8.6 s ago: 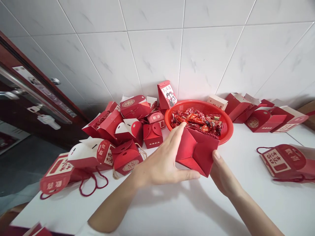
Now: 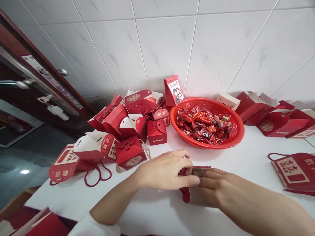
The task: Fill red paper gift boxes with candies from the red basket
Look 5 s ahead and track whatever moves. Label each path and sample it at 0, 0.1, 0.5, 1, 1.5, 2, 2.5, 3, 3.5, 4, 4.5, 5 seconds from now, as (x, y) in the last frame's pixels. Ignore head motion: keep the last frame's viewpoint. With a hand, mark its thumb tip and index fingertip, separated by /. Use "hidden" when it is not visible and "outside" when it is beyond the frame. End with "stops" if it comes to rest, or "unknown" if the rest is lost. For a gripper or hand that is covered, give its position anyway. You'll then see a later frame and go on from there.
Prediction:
red paper gift box with cord handles: (194, 184) (196, 186) (191, 179) (189, 176) (191, 168) (188, 165) stops
small red candy packet with gold label: hidden hidden hidden hidden hidden hidden hidden hidden (198, 122) (202, 119) (202, 120) (214, 117)
left hand: (194, 177)/(186, 180) (189, 177)/(183, 179) (172, 169)/(184, 169) (176, 164)/(188, 165) (186, 184)/(192, 164) (185, 170)/(195, 160) (184, 127)/(190, 125) (192, 124)/(190, 127) (197, 122)/(196, 121) (199, 124)/(199, 117) (197, 121)/(199, 111) (189, 122)/(190, 126)
right hand: (213, 195)/(199, 201) (213, 192)/(198, 196) (216, 187)/(196, 166) (205, 180)/(205, 180) (211, 160)/(205, 156) (206, 138)/(205, 137) (211, 132)/(209, 128) (206, 129)/(204, 127) (205, 119)/(199, 124) (205, 119)/(207, 117) (209, 118)/(211, 126) (220, 113)/(222, 119)

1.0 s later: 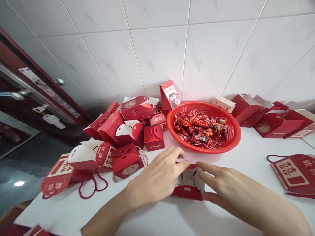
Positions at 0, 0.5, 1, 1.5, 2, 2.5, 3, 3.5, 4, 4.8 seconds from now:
red paper gift box with cord handles: (188, 182) (189, 174) (186, 171) stops
small red candy packet with gold label: hidden hidden hidden hidden hidden (194, 126) (197, 124) (198, 124) (209, 121) (206, 122)
left hand: (173, 172)/(185, 172) (184, 193)/(189, 170) (182, 177)/(192, 167) (181, 132)/(187, 130) (189, 128)/(187, 131) (193, 127)/(192, 126) (195, 129)/(195, 122) (193, 126)/(195, 116) (186, 127)/(187, 131) (191, 135)/(193, 138)
right hand: (203, 187)/(203, 187) (208, 166)/(202, 161) (203, 142)/(203, 141) (208, 136)/(206, 132) (203, 133)/(201, 130) (201, 123)/(195, 128) (200, 124)/(202, 122) (204, 123)/(207, 131) (214, 117)/(217, 124) (212, 118)/(213, 123)

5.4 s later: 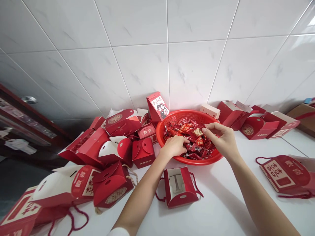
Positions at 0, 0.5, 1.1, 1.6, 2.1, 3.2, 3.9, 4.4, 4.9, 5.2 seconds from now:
small red candy packet with gold label: (198, 132) (201, 130) (195, 134) (185, 130) (191, 145) (173, 135) (180, 142) (181, 149) (171, 137) (173, 139)
large red and gold snack packet: hidden hidden hidden hidden (204, 137) (208, 138) (202, 133) (192, 135) (181, 125) (184, 126)
left hand: (184, 150)/(190, 146) (185, 139)/(183, 145) (192, 139)/(192, 131) (185, 132)/(184, 130) (190, 147)/(184, 147) (177, 129)/(174, 130) (183, 136)/(184, 133) (186, 138)/(187, 141) (176, 128)/(175, 130) (179, 129)/(177, 132)
right hand: (202, 128)/(204, 133) (205, 127)/(207, 131) (199, 129)/(200, 134) (209, 133)/(206, 128) (209, 140)/(205, 138) (208, 130)/(207, 129) (202, 134)/(200, 125) (194, 135)/(191, 126) (207, 132)/(205, 134) (208, 149)/(201, 143)

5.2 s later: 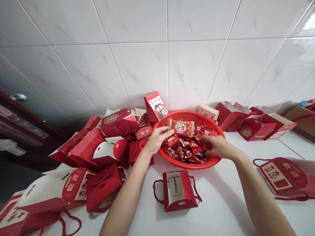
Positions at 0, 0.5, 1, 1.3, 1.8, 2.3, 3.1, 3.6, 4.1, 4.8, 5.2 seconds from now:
small red candy packet with gold label: (171, 140) (173, 140) (178, 138) (180, 139) (177, 141) (156, 129) (169, 138) (169, 138) (170, 137) (172, 147) (162, 192)
large red and gold snack packet: (182, 128) (183, 128) (183, 123) (186, 124) (186, 127) (164, 115) (180, 128) (181, 129) (179, 125) (186, 137) (190, 206)
dark red candy packet: hidden (200, 137) (193, 138) (193, 140) (193, 142) (211, 122) (196, 141) hidden hidden hidden hidden
small orange-red wrapped candy: hidden hidden hidden hidden hidden hidden hidden hidden (194, 134) (206, 128) (190, 173)
left hand: (177, 131)/(175, 133) (177, 131)/(176, 135) (180, 129)/(178, 132) (182, 128)/(181, 133) (182, 129)/(181, 133) (162, 120)/(159, 121) (175, 129)/(172, 130) (176, 128)/(174, 129) (174, 126)/(171, 128) (178, 136)/(177, 140) (181, 187)/(184, 187)
right hand: (206, 151)/(200, 144) (200, 132)/(204, 139) (191, 133)/(192, 133) (191, 136)/(189, 130) (190, 141)/(191, 134) (212, 123)/(213, 122) (194, 143)/(194, 144) (195, 147)/(194, 148) (196, 134)/(195, 134) (205, 130)/(204, 130) (194, 177)/(194, 179)

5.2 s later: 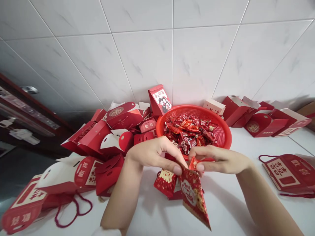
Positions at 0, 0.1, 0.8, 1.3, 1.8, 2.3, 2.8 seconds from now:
red paper gift box with cord handles: (177, 187) (177, 187) (201, 193) (201, 189) (191, 186) (187, 185) (178, 187)
small red candy packet with gold label: (166, 181) (167, 186) (169, 177) (165, 200) (159, 175) (163, 173) (159, 188)
large red and gold snack packet: (193, 195) (193, 200) (193, 187) (185, 211) (176, 179) (178, 171) (173, 175)
small orange-red wrapped candy: (194, 165) (195, 170) (203, 169) (201, 174) (203, 177) (203, 183) (202, 190)
left hand: (185, 176)/(188, 178) (188, 181)/(191, 183) (187, 167)/(191, 168) (186, 196)/(190, 205) (176, 169)/(177, 170) (174, 163)/(176, 166) (163, 168)/(158, 173)
right hand: (198, 169)/(198, 170) (195, 175)/(197, 176) (200, 177)/(198, 178) (201, 181)/(198, 183) (195, 180)/(196, 185) (195, 211)/(195, 184) (178, 174)/(186, 178)

